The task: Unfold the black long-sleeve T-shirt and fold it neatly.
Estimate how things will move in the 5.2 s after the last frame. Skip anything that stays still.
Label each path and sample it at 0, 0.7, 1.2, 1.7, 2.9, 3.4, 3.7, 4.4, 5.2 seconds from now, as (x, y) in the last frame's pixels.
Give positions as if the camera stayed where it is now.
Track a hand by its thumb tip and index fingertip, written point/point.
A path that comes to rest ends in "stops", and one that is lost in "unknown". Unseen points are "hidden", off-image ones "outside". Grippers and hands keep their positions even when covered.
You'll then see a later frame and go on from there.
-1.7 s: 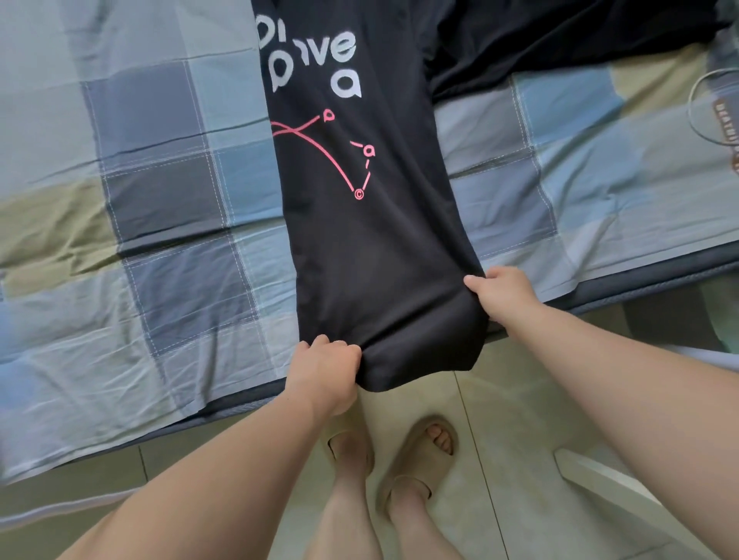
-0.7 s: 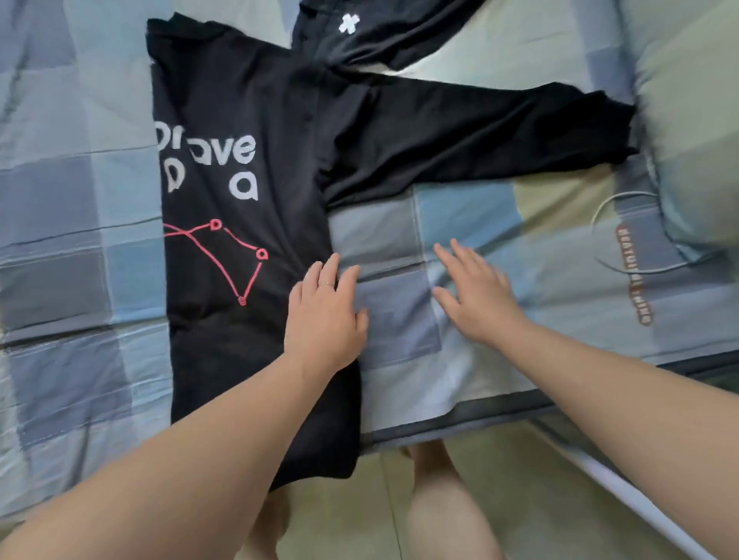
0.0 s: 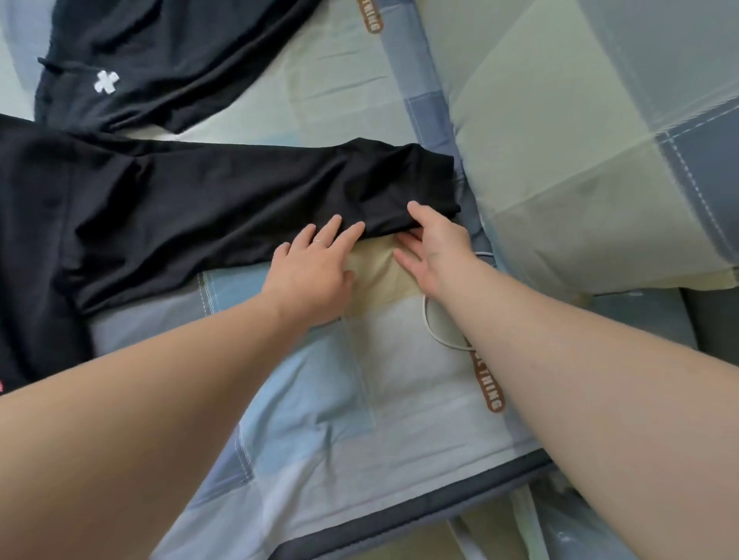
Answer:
black long-sleeve T-shirt with pink line print: (46, 300) outside outside outside (46, 361) (46, 361) (46, 361) outside outside
left hand: (347, 270)/(355, 220) (162, 86)/(223, 126) outside outside outside outside outside outside unknown
right hand: (404, 208)/(410, 212) (219, 195)/(195, 160) outside outside outside outside (38, 404)/(44, 337) outside unknown

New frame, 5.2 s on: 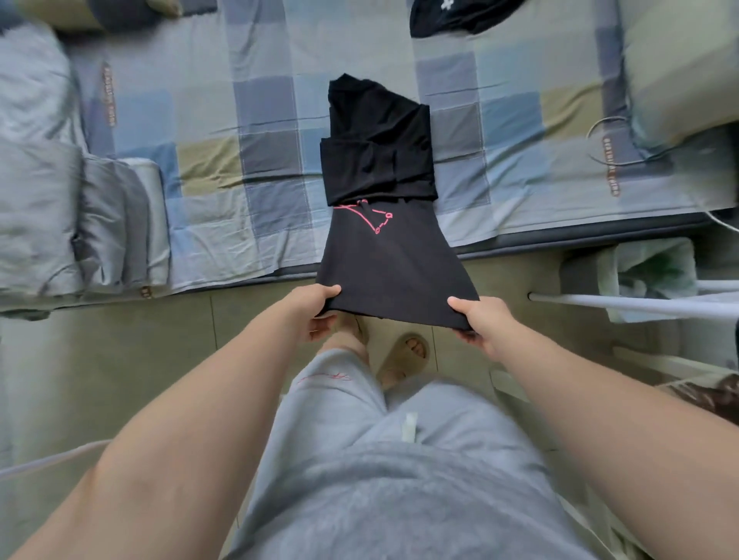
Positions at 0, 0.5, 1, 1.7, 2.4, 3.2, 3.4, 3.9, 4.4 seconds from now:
black long-sleeve T-shirt with pink line print: (385, 214) (373, 136) (380, 141) (380, 150) (362, 35) (363, 144) (363, 144) (364, 146) (345, 137)
left hand: (342, 288)/(337, 298) (319, 134)/(321, 145) (333, 66)/(345, 77) (354, 129)/(322, 122) (311, 21)/(311, 30) (347, 158)/(342, 134) (353, 150)/(345, 128) (341, 145)/(302, 133) (304, 131)/(301, 142)
right hand: (446, 300)/(452, 300) (435, 124)/(439, 132) (418, 74)/(416, 78) (405, 129)/(429, 109) (409, 10)/(415, 17) (390, 156)/(386, 127) (379, 150)/(381, 128) (398, 145)/(426, 127) (372, 112)/(377, 114)

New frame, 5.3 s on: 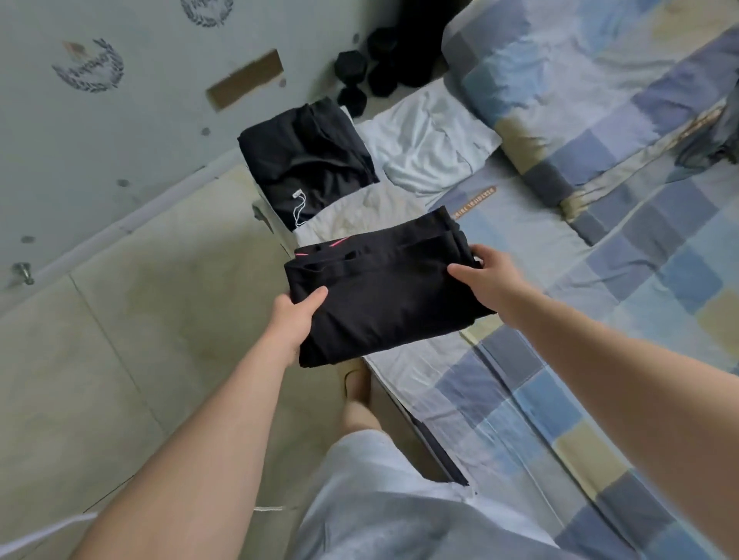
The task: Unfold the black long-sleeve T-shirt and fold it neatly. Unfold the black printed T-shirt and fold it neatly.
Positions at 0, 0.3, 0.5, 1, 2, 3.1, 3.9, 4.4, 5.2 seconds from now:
black long-sleeve T-shirt with pink line print: (387, 291) (359, 240) (361, 245) (385, 234) stops
left hand: (327, 286)/(312, 291) (307, 245)/(301, 252) (309, 249)/(290, 250) (350, 247)/(342, 221) (669, 455)/(680, 420) (694, 437)/(689, 436) outside outside unknown
right hand: (447, 264)/(448, 252) (400, 195)/(402, 188) (401, 204)/(411, 182) (371, 224)/(379, 200) outside (694, 463)/(704, 455) outside unknown

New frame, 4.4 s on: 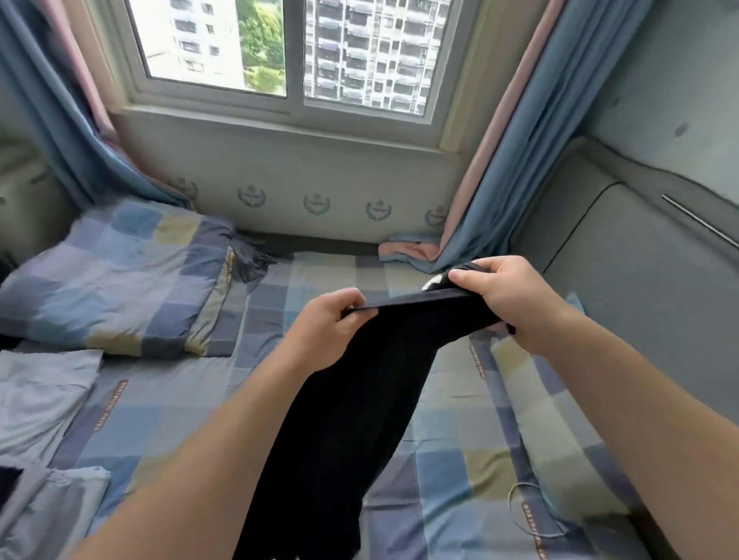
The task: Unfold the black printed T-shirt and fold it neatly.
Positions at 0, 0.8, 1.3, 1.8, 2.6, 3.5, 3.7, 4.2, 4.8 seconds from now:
black T-shirt with white leaf print: (341, 416) (345, 308) (289, 290) (309, 345) (316, 453) (277, 418) (293, 419) (374, 443) (337, 453)
left hand: (373, 310)/(359, 325) (303, 44)/(280, 61) (178, 67)/(184, 71) (250, 198)/(241, 219) (356, 406)/(356, 386) (283, 259)/(276, 275) (289, 288)/(275, 270) (342, 380)/(319, 383) (323, 322)/(308, 340)
right hand: (449, 273)/(446, 288) (462, 153)/(441, 162) (342, 89)/(338, 120) (270, 198)/(282, 199) (377, 270)/(377, 276) (371, 394)/(365, 409) (379, 346)/(359, 357) (429, 311)/(411, 327) (410, 319)/(397, 334)

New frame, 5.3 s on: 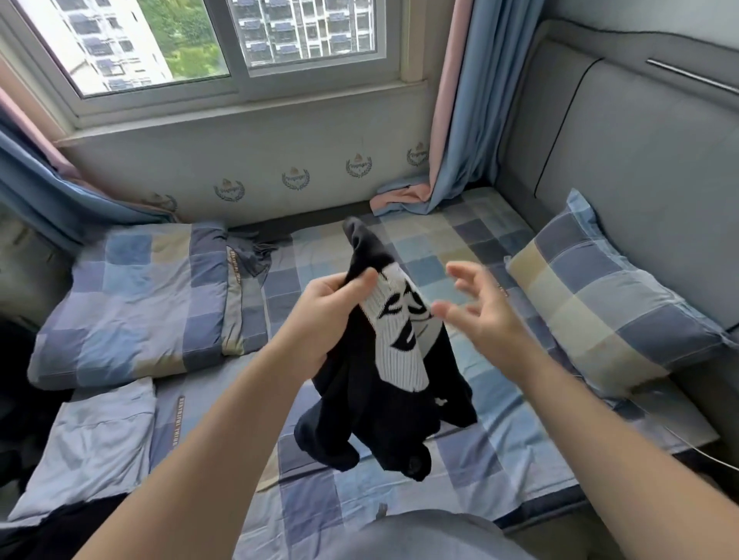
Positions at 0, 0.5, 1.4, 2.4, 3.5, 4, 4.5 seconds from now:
black T-shirt with white leaf print: (387, 364) (373, 367) (383, 385) (431, 366) (300, 376) (318, 371) (311, 403)
left hand: (374, 273)/(386, 291) (299, 271)/(280, 262) (358, 242)/(372, 256) (414, 328)/(398, 323) (191, 268)/(219, 264) (195, 290)/(215, 290) (209, 316)/(237, 302)
right hand: (429, 306)/(441, 270) (415, 297)/(412, 318) (408, 344)/(418, 271) (386, 214)/(388, 238) (361, 223)/(347, 229) (386, 240)/(385, 240) (413, 280)/(416, 281)

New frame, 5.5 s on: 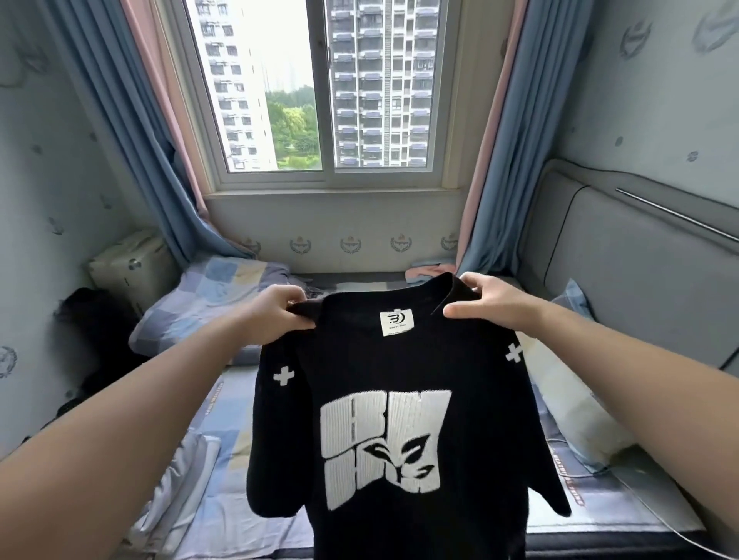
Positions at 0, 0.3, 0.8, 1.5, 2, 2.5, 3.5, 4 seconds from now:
black T-shirt with white leaf print: (398, 433) (385, 426) (360, 412) (340, 381) (341, 388) (346, 407) (359, 420) (361, 420)
left hand: (313, 323)/(305, 320) (284, 312)/(271, 314) (258, 336)/(250, 349) (278, 288)/(273, 297) (308, 332)/(309, 338) (335, 409)/(335, 396) (408, 495)/(409, 492) (416, 495)/(412, 489)
right hand: (440, 315)/(446, 297) (462, 318)/(464, 317) (475, 329)/(473, 337) (425, 287)/(428, 292) (391, 337)/(390, 341) (373, 403)/(384, 391) (449, 476)/(450, 482) (446, 498)/(446, 490)

